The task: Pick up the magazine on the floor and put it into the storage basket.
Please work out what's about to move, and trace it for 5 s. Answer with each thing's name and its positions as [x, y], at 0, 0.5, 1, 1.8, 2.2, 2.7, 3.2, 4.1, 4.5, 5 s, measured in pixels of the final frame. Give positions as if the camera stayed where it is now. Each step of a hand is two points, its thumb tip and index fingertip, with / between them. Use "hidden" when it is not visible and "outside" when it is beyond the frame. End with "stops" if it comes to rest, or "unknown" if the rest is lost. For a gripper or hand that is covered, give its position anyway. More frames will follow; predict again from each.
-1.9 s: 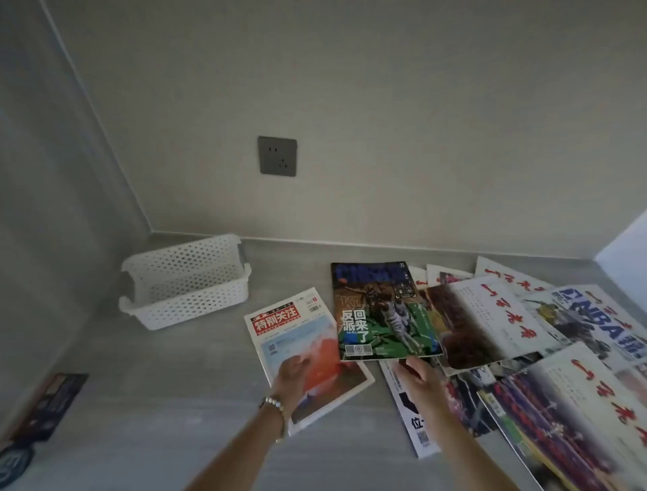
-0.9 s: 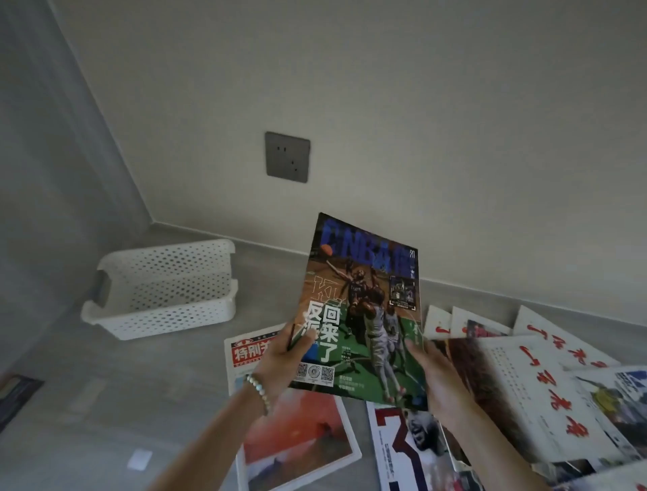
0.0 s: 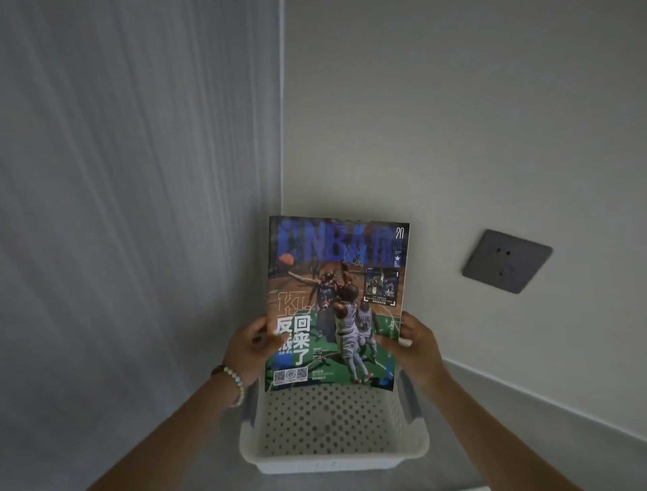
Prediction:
dark NBA magazine with green court cover: [336, 302] [342, 318] [337, 319] [337, 321] [336, 321] [322, 313] stops
white magazine with red title and brown forest photo: outside outside outside outside outside outside outside outside outside [448, 378]
left hand: [288, 337]/[280, 338] [290, 350]/[288, 340] [286, 343]/[281, 344] [287, 345]/[280, 349] [292, 357]/[274, 326] [374, 404]/[354, 368] outside outside outside [437, 426]/[432, 391]
right hand: [376, 341]/[378, 316] [376, 360]/[379, 332] [377, 347]/[378, 328] [376, 348]/[379, 334] [375, 353]/[389, 329] [461, 415]/[483, 375] outside outside outside outside

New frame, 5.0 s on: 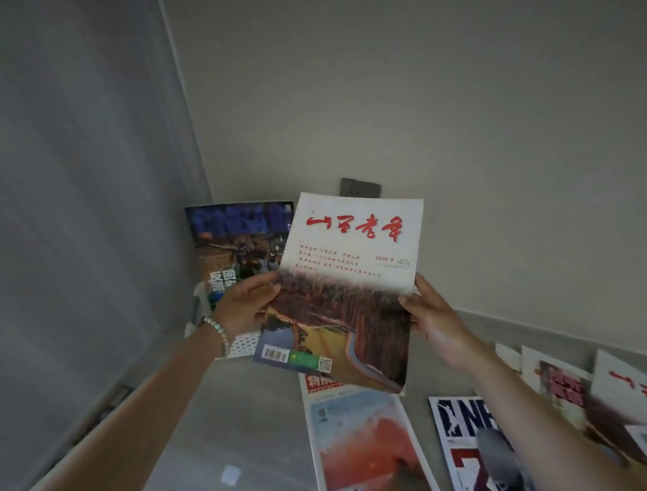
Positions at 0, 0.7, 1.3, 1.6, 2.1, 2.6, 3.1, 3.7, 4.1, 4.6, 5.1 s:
white magazine with red title and brown forest photo: [344, 292] [249, 257] [248, 264] [249, 259] [248, 273] [248, 284] stops
white NBA magazine with large number 3: [480, 450] [480, 450] [480, 450] [480, 450] [480, 450] [480, 450] [480, 450] outside [523, 487] [389, 356] [264, 264]
white perforated plastic basket: [227, 329] [227, 329] [227, 329] [227, 329] [250, 322] [251, 326] [244, 332] stops
left hand: [280, 285]/[283, 271] [201, 279]/[198, 277] [203, 283]/[198, 280] [205, 287]/[198, 279] [211, 306]/[192, 288] [215, 307]/[197, 287] [316, 340]/[306, 317] [478, 454]/[446, 451] [497, 476]/[479, 427] [389, 341]/[380, 305] [219, 244]/[220, 230]
right hand: [394, 296]/[392, 268] [289, 263]/[292, 243] [289, 265]/[293, 256] [288, 267]/[295, 257] [283, 304]/[301, 285] [286, 308]/[304, 288] [396, 356]/[412, 334] outside outside/[584, 477] [438, 364]/[418, 360] [297, 265]/[296, 258]

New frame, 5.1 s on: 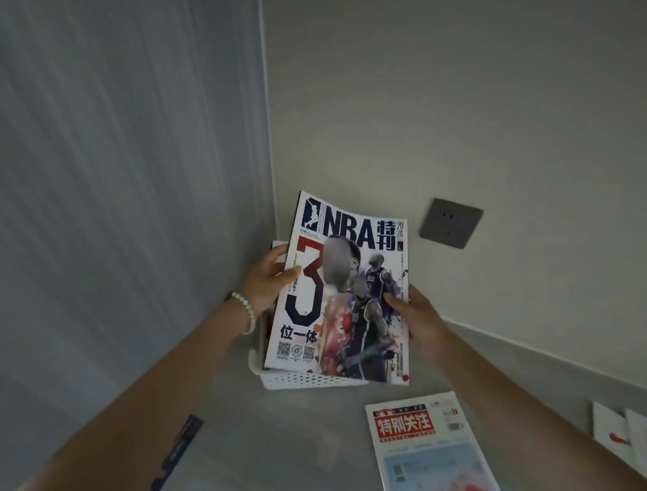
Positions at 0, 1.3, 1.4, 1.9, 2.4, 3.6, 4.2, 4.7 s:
white NBA magazine with large number 3: [342, 292] [315, 303] [315, 303] [315, 303] [315, 303] [315, 303] [315, 303] hidden
white magazine with red title and purple streetlamp photo: outside outside outside outside outside [459, 364] [326, 282] [322, 307]
left hand: [302, 269]/[302, 252] [345, 318]/[331, 294] [376, 333]/[355, 299] outside/[641, 484] outside [400, 347]/[406, 345] [278, 288]/[274, 285] [276, 308]/[270, 290]
right hand: [382, 298]/[379, 287] [400, 327]/[412, 312] [440, 347]/[449, 330] outside outside [523, 389]/[513, 372] [359, 289]/[358, 285] [361, 314]/[365, 307]

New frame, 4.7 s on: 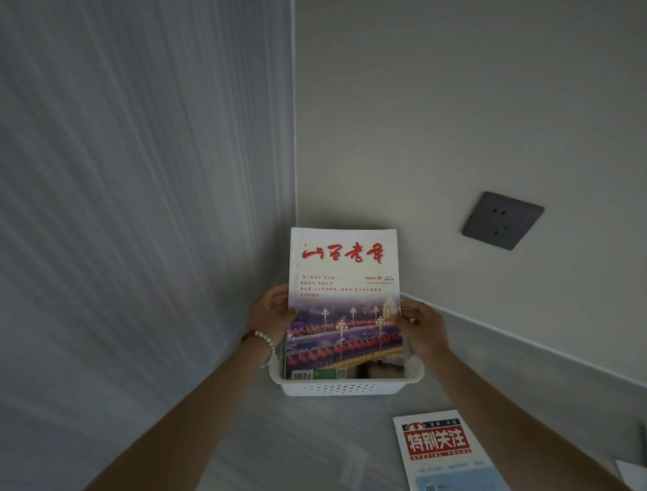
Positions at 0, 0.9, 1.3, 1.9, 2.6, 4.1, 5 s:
white magazine with red title and purple streetlamp photo: [345, 306] [305, 286] [305, 286] [305, 286] [305, 286] hidden hidden
white NBA magazine with blue title and several players: outside outside outside outside outside [340, 304] [295, 278]
left hand: [299, 310]/[292, 289] outside/[617, 372] outside outside outside [302, 313]/[290, 292] [482, 358]/[443, 315]
right hand: [392, 318]/[396, 311] outside outside outside outside [384, 311]/[395, 295] [586, 396]/[594, 371]

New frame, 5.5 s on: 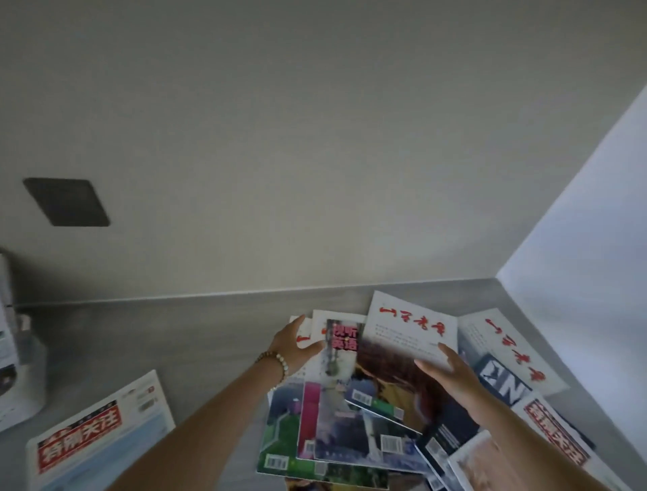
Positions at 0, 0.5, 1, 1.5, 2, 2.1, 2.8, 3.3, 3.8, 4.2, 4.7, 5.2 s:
second white magazine with red title and brown forest photo: [402, 359] [405, 361] [392, 340] [256, 322] [45, 325] [15, 322] [12, 343] [10, 343] outside stops
white magazine with red title and pink landscape: [311, 395] [311, 395] [311, 395] [311, 395] [311, 395] [311, 395] [311, 395] [311, 395] [311, 395] [311, 395] [322, 387] [327, 347]
magazine with woman in hat and pink title: [354, 410] [354, 410] [354, 410] [354, 410] [354, 410] [354, 410] [354, 410] [354, 410] [354, 410] [354, 410] [372, 395] [372, 395]
left hand: [324, 342]/[302, 315] [381, 357]/[358, 342] [372, 334]/[369, 323] [198, 326]/[202, 315] outside outside outside outside [85, 347]/[80, 331] [282, 361]/[273, 353] [320, 371]/[314, 372] [308, 326]/[314, 321]
right hand: [411, 362]/[427, 346] [442, 387]/[454, 362] [422, 372]/[430, 351] [295, 339]/[297, 330] [55, 332]/[63, 319] [22, 328]/[37, 314] [3, 348]/[8, 334] [6, 335]/[33, 314] [217, 328]/[236, 309] [379, 374]/[388, 354] [394, 391]/[399, 373] [364, 358]/[375, 336]

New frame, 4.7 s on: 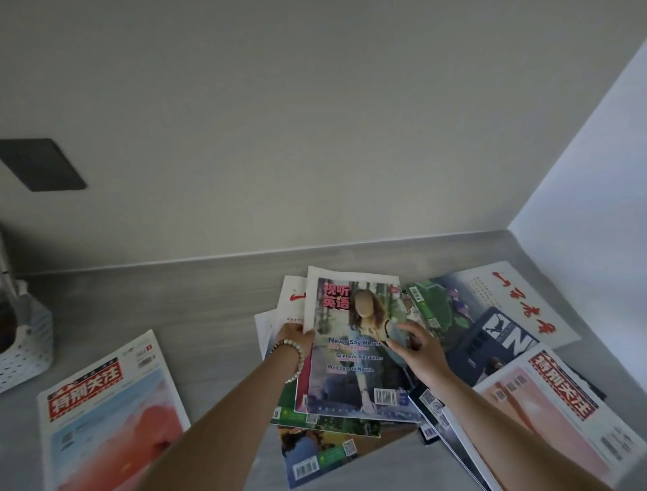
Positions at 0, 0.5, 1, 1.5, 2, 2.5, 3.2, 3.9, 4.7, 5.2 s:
white magazine with red title and pink landscape: [311, 342] [310, 301] [143, 275] outside outside outside outside stops
white magazine with red title and green landscape: [290, 359] [290, 359] [290, 359] [290, 359] [290, 359] [290, 359] [290, 359] [293, 356] [270, 325] [88, 311]
magazine with woman in hat and pink title: [362, 349] [359, 349] [344, 336] [344, 336] [344, 336] [344, 336] [344, 336] [356, 352] [351, 348] [316, 349]
left hand: [311, 328]/[307, 329] [291, 282]/[300, 277] [76, 256]/[100, 259] outside outside outside [42, 331]/[40, 317] [264, 341]/[264, 340] [232, 315]/[240, 307] [1, 327]/[19, 311]
right hand: [387, 345]/[393, 328] [352, 312]/[365, 291] [190, 284]/[205, 285] outside outside outside [181, 305]/[190, 292] [313, 341]/[314, 317] [310, 322]/[309, 306] [146, 306]/[150, 278]

